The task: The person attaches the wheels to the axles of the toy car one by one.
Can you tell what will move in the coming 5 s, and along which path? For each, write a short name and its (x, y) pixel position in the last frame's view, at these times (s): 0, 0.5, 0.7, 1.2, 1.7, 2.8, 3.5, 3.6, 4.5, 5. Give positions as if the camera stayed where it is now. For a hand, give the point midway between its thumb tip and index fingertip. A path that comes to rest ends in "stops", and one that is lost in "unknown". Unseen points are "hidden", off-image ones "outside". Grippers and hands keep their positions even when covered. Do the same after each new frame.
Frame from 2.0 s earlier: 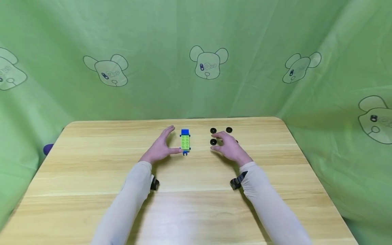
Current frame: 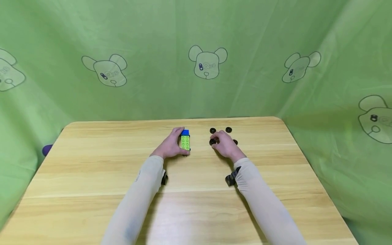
black toy wheel: (213, 142) (213, 141) (212, 141) (210, 142) (207, 140) (200, 148) (194, 154) stops
right hand: (221, 141) (221, 141) (220, 140) (218, 141) (215, 140) (208, 148) (203, 154) stops

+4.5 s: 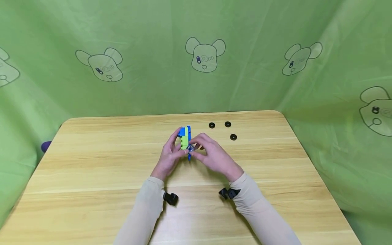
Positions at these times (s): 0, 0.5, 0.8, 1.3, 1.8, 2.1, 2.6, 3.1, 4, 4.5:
right hand: (200, 147) (201, 148) (201, 149) (200, 149) (201, 151) (200, 152) (201, 152) (213, 151) (241, 136) (242, 135)

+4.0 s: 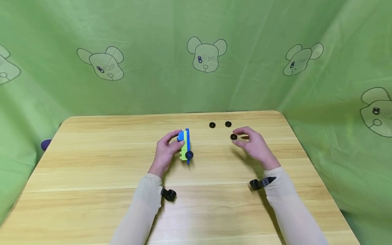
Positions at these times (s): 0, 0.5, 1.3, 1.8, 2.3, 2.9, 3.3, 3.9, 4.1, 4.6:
black toy wheel: (234, 137) (234, 137) (234, 137) (234, 138) (230, 136) (223, 135) (217, 135) (208, 137) (204, 137) (197, 140)
right hand: (242, 136) (243, 135) (242, 136) (241, 137) (239, 135) (232, 135) (225, 136) (217, 137) (213, 138) (206, 140)

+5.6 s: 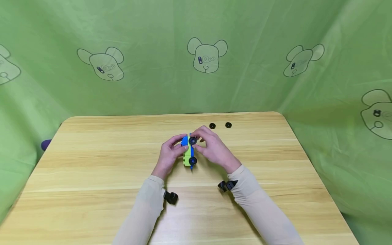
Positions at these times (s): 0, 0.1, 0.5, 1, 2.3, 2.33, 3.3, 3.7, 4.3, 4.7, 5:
blue and green toy car: (189, 150) (189, 150) (187, 151) (186, 151) (186, 151) (186, 151) (187, 150) (188, 148) (190, 146) (187, 142) (184, 139)
black toy wheel: (193, 161) (193, 161) (191, 162) (190, 162) (190, 162) (189, 162) (192, 160) (192, 159) (194, 156) (192, 150) (191, 147)
black toy wheel: (192, 141) (192, 141) (192, 142) (191, 143) (190, 142) (190, 143) (190, 140) (191, 139) (192, 136) (189, 131) (186, 128)

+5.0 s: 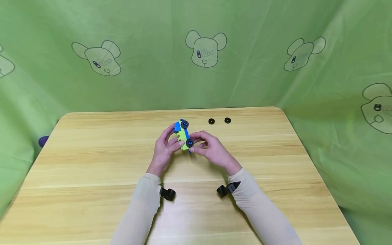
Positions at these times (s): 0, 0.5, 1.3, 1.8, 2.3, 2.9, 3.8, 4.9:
blue and green toy car: (183, 135) (184, 135) (186, 137) (188, 140) (189, 141) (188, 142) stops
black toy wheel: (190, 143) (191, 142) (195, 140) (197, 139) (198, 139) (197, 138) hidden (193, 134)
black toy wheel: (184, 124) (184, 124) (186, 125) (186, 127) (186, 129) (187, 132) hidden (193, 153)
left hand: (190, 133) (190, 133) (191, 135) (196, 141) (197, 141) (197, 142) (199, 143) (195, 137)
right hand: (200, 142) (199, 140) (204, 140) (206, 140) (207, 140) (207, 139) (209, 134) (202, 134)

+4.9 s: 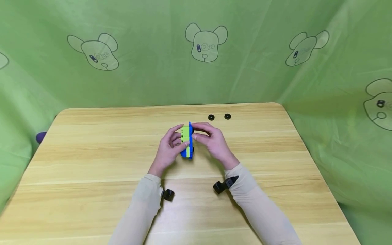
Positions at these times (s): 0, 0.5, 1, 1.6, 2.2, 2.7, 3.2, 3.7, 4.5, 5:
black toy wheel: (211, 118) (211, 118) (211, 118) (211, 117) (212, 118) (213, 119) (214, 122) (207, 128) (200, 132) (193, 133)
right hand: (202, 130) (204, 128) (223, 115) (220, 117) (221, 117) (221, 119) (222, 122) (215, 128) (209, 132) (201, 133)

